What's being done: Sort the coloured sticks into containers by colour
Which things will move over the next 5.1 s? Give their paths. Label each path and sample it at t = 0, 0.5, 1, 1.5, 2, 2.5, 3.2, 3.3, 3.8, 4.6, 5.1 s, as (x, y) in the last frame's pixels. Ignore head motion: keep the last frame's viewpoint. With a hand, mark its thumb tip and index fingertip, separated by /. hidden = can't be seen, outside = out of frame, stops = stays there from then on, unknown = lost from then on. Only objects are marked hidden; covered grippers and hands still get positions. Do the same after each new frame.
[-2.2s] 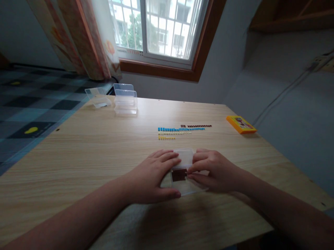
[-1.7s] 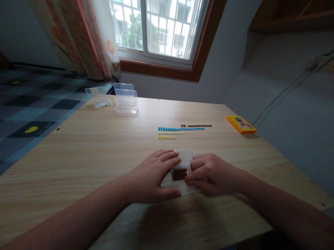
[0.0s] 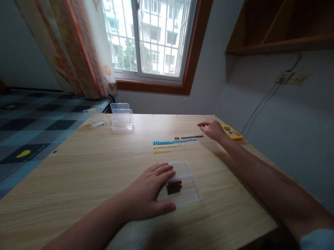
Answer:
short brown stick: (202, 136) (202, 136) (202, 136) (202, 136) (202, 136) (202, 136) (203, 136) (204, 136) (198, 144) (185, 184) (182, 183)
right hand: (200, 126)/(197, 126) (182, 131)/(180, 131) (178, 138)/(178, 137) (178, 137)/(178, 138) (184, 130)/(182, 131) (204, 132)/(206, 131) (202, 136)/(204, 135) (202, 136)/(204, 135) (199, 144)/(198, 146) (192, 184)/(190, 190) (187, 185)/(186, 193)

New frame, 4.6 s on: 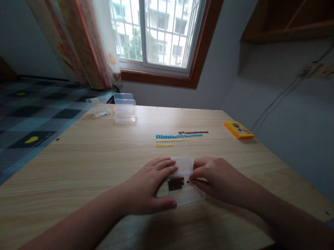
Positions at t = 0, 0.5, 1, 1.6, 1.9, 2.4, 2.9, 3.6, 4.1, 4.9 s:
right hand: (195, 181)/(191, 187) (189, 182)/(188, 190) (188, 180)/(189, 187) (189, 182)/(190, 186) (188, 185)/(191, 190) (190, 183)/(192, 188) (188, 184)/(189, 189) (188, 180)/(190, 185) (203, 136)/(199, 134) (208, 149)/(207, 150)

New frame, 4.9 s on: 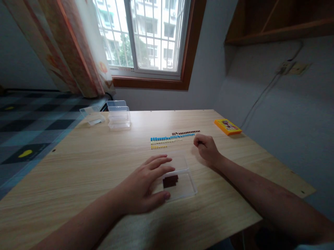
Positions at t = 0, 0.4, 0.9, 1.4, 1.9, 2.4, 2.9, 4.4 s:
bunch of long brown sticks: (174, 133) (174, 133) (174, 133) (173, 134) (174, 133) (175, 132) (175, 132) (197, 155)
left hand: (169, 194)/(176, 172) (147, 160)/(153, 170) (146, 155)/(145, 171) (148, 157)/(145, 171) (150, 157)/(146, 172) (151, 157)/(147, 171) (152, 159)/(147, 172) (162, 173)/(158, 181)
right hand: (200, 147)/(198, 148) (197, 140)/(194, 143) (178, 132)/(178, 131) (174, 131)/(177, 131) (175, 132)/(178, 131) (175, 131)/(178, 130) (175, 132)/(177, 130) (197, 156)/(198, 159)

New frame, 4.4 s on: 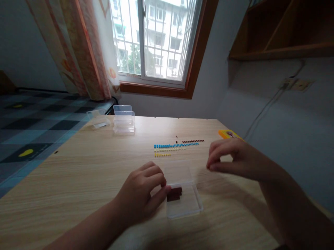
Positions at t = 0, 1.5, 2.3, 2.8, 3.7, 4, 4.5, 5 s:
bunch of long brown sticks: (208, 167) (181, 197) (180, 196) (180, 196) (180, 196) (180, 196) (180, 196) hidden
thin brown stick: (177, 137) (177, 137) (177, 137) (177, 137) (188, 182) (185, 199) (184, 198) (181, 197)
left hand: (168, 184)/(163, 192) (175, 217)/(181, 189) (175, 217)/(182, 191) (174, 218)/(181, 188) (175, 220)/(181, 186) stops
right hand: (207, 169)/(207, 171) (188, 199)/(190, 206) (195, 154)/(192, 155) (179, 132)/(181, 133) (189, 181)/(190, 183) (188, 200)/(188, 203) (190, 198)/(189, 203) (187, 200)/(188, 206)

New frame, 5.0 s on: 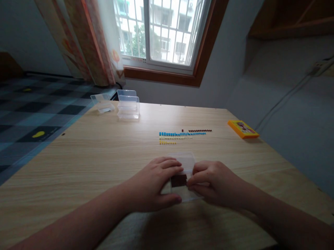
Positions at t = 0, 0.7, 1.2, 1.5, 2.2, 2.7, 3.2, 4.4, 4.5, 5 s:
short brown stick: (211, 131) (211, 131) (211, 131) (213, 129) (220, 136) (191, 182) (190, 180) (188, 180) stops
right hand: (192, 187)/(192, 193) (201, 151)/(198, 152) (218, 131)/(213, 128) (214, 132)/(211, 131) (215, 139)/(215, 141) (195, 183)/(191, 186) (198, 178)/(190, 182) (198, 182)/(190, 187) stops

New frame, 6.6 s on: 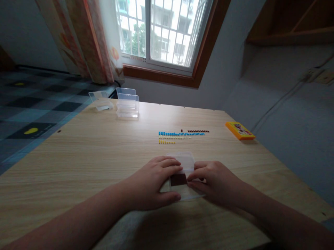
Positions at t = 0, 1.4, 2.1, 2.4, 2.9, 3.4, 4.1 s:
stubby brown stick: (182, 131) (182, 131) (180, 129) (180, 129) (180, 129) (193, 141) (189, 182)
right hand: (191, 182)/(189, 187) (186, 130)/(186, 130) (180, 130)/(182, 129) (180, 130)/(182, 129) (178, 130)/(181, 128) (193, 143)/(192, 145) (195, 183)/(191, 188)

